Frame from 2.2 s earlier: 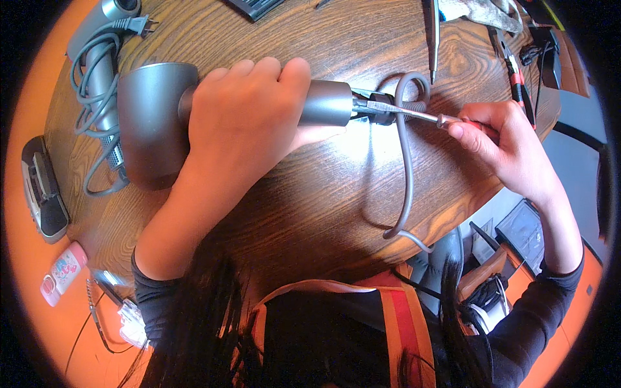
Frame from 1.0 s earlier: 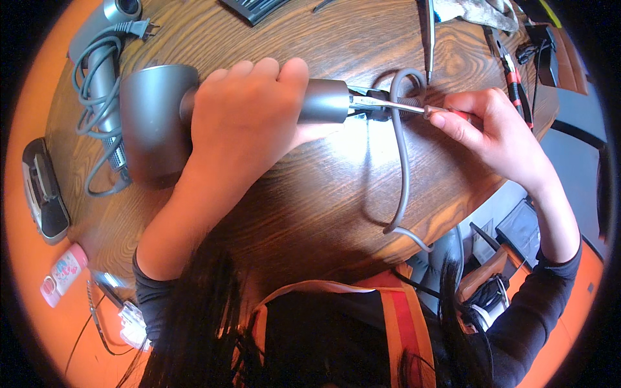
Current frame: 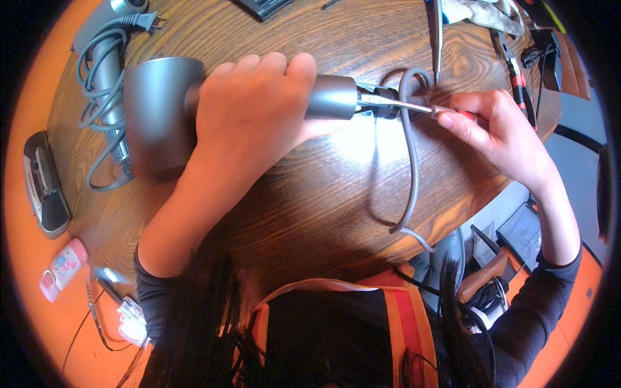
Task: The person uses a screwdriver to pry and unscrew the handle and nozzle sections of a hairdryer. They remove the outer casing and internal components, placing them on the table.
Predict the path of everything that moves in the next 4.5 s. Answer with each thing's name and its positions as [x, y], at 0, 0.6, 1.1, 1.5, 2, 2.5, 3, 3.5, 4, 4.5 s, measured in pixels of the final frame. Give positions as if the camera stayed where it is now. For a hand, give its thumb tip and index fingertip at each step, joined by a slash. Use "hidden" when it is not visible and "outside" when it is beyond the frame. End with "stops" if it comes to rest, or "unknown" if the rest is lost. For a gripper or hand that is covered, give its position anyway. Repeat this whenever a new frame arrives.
dark gray hairdryer with open handle end: [234, 104] [238, 103] [236, 100] [228, 91] [209, 80] [196, 113] [212, 137] [223, 144] [232, 144] [232, 139]
red-handled flathead screwdriver: [434, 112] [431, 112] [454, 120] [489, 44] [488, 52] [518, 96] [523, 108] [488, 105] [470, 133] [409, 110]
left hand: [324, 117]/[289, 85] [325, 118]/[293, 82] [328, 117]/[290, 83] [316, 100]/[291, 74] [282, 66]/[297, 38] [283, 75]/[289, 53] [357, 148]/[302, 103] [359, 156]/[314, 114] [346, 144]/[326, 104] [348, 133]/[347, 111]
right hand: [440, 121]/[456, 133] [434, 119]/[453, 133] [456, 130]/[480, 145] [469, 56]/[464, 61] [438, 104]/[451, 73] [432, 146]/[467, 104] [430, 155]/[467, 112] [431, 149]/[459, 108] [469, 151]/[466, 122] [402, 161]/[411, 109]

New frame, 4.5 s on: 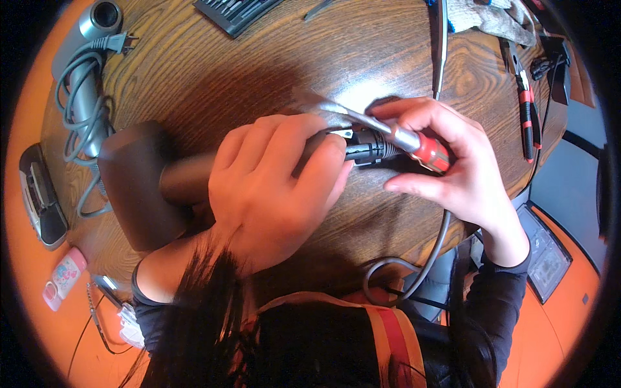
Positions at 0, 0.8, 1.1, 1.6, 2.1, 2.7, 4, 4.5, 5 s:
red-handled flathead screwdriver: [403, 138] [456, 125] [432, 155] [428, 159] [450, 168] [435, 167] [551, 176] [496, 118] [447, 194]
left hand: [334, 162]/[331, 141] [335, 159]/[339, 136] [334, 159]/[338, 129] [335, 157]/[335, 132] [339, 154]/[338, 130] [339, 152]/[337, 129] [339, 154]/[330, 135] stops
right hand: [391, 194]/[405, 136] [435, 152]/[437, 102] [448, 177]/[428, 151] [445, 169]/[415, 157] [480, 173]/[425, 156] [458, 189]/[414, 166] [555, 269]/[589, 137] unknown

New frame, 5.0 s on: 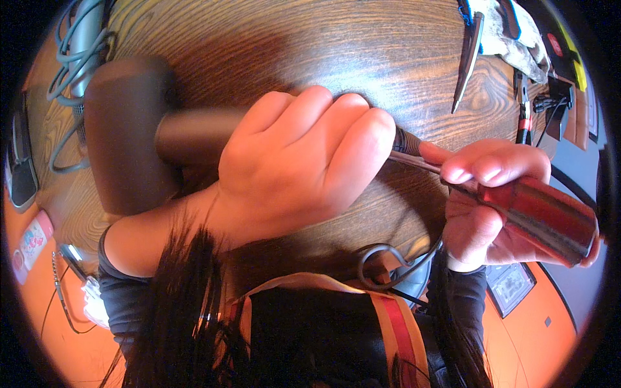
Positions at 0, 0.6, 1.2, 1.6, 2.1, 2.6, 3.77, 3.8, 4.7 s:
dark gray hairdryer with open handle end: [209, 135] [209, 133] [208, 133] [208, 133] [210, 129] [206, 131] [203, 131] [203, 130] [183, 135]
red-handled flathead screwdriver: [480, 190] [475, 211] [475, 211] [464, 232] [489, 208] [475, 209] [544, 138] [543, 139] [491, 160]
left hand: [356, 150]/[369, 117] [348, 156]/[368, 117] [342, 155]/[365, 116] [352, 155]/[366, 115] [348, 154]/[361, 117] [343, 152]/[361, 115] [350, 146]/[369, 130] [349, 146]/[369, 130] [344, 136]/[350, 82]
right hand: [485, 205]/[525, 139] [440, 238]/[460, 179] [440, 268]/[471, 200] [413, 254]/[444, 206] [482, 259]/[490, 177] [454, 256]/[468, 175] [572, 158]/[591, 137] [571, 162]/[592, 140] [414, 188]/[457, 119]

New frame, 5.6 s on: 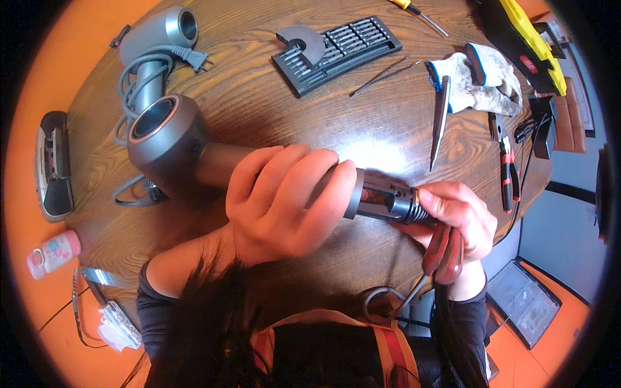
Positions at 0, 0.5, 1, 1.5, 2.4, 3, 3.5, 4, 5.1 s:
dark gray hairdryer with open handle end: [233, 168] [239, 145] hidden hidden hidden hidden hidden hidden hidden
red-handled flathead screwdriver: [442, 250] [449, 316] hidden hidden hidden hidden hidden hidden hidden
left hand: [334, 178]/[344, 161] [345, 169]/[348, 158] unknown
right hand: [395, 228]/[418, 197] [415, 266]/[441, 267] unknown

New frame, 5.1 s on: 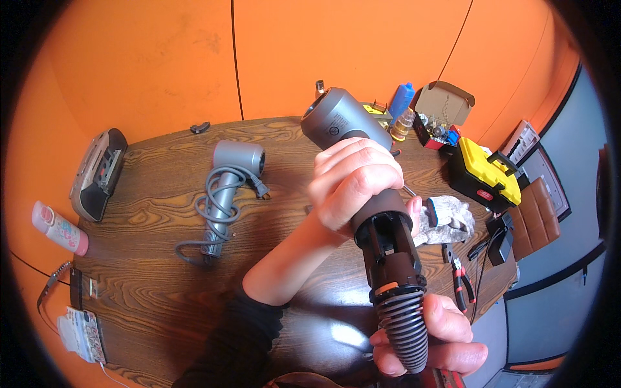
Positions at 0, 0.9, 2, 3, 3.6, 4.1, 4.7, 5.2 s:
dark gray hairdryer with open handle end: [358, 163] [365, 174] [346, 183] [358, 180] [387, 182] [394, 204] [396, 209] [370, 185]
red-handled flathead screwdriver: [443, 379] [520, 268] [515, 238] [471, 213] [456, 207] hidden hidden [442, 238]
right hand: [358, 349]/[416, 338] [521, 276]/[517, 248] [529, 225]/[513, 213] [517, 191]/[498, 179] [398, 238]/[421, 151] [402, 255]/[417, 175] [404, 263]/[413, 177] [380, 260]/[397, 174]

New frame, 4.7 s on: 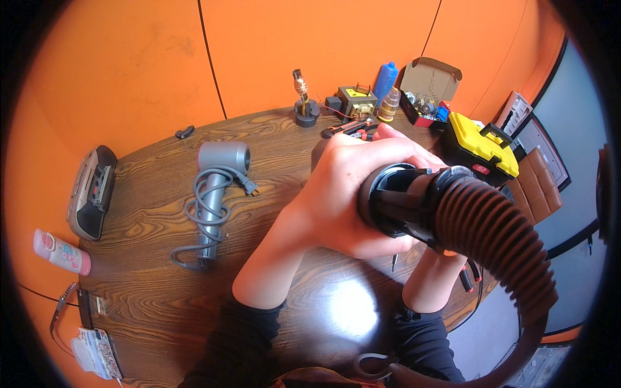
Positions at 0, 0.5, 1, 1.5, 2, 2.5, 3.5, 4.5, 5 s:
dark gray hairdryer with open handle end: [380, 194] [348, 172] [348, 169] [350, 163] [349, 173] [347, 178] [348, 173] [347, 185] [369, 185]
red-handled flathead screwdriver: hidden [431, 222] [431, 226] [431, 210] [432, 217] [431, 220] [461, 205] [474, 185] [482, 193]
left hand: [395, 235]/[409, 175] [364, 217]/[371, 171] [367, 248]/[374, 197] [373, 210]/[379, 164] [368, 219]/[377, 173] [370, 220]/[379, 173] [396, 210]/[396, 182] [401, 213]/[409, 174] [394, 222]/[411, 167]
right hand: [395, 250]/[394, 158] [366, 251]/[374, 156] [362, 254]/[375, 159] [366, 238]/[374, 154] [364, 244]/[374, 157] [366, 249]/[370, 161] [432, 215]/[407, 167] [446, 217]/[420, 166] [404, 220]/[415, 167]

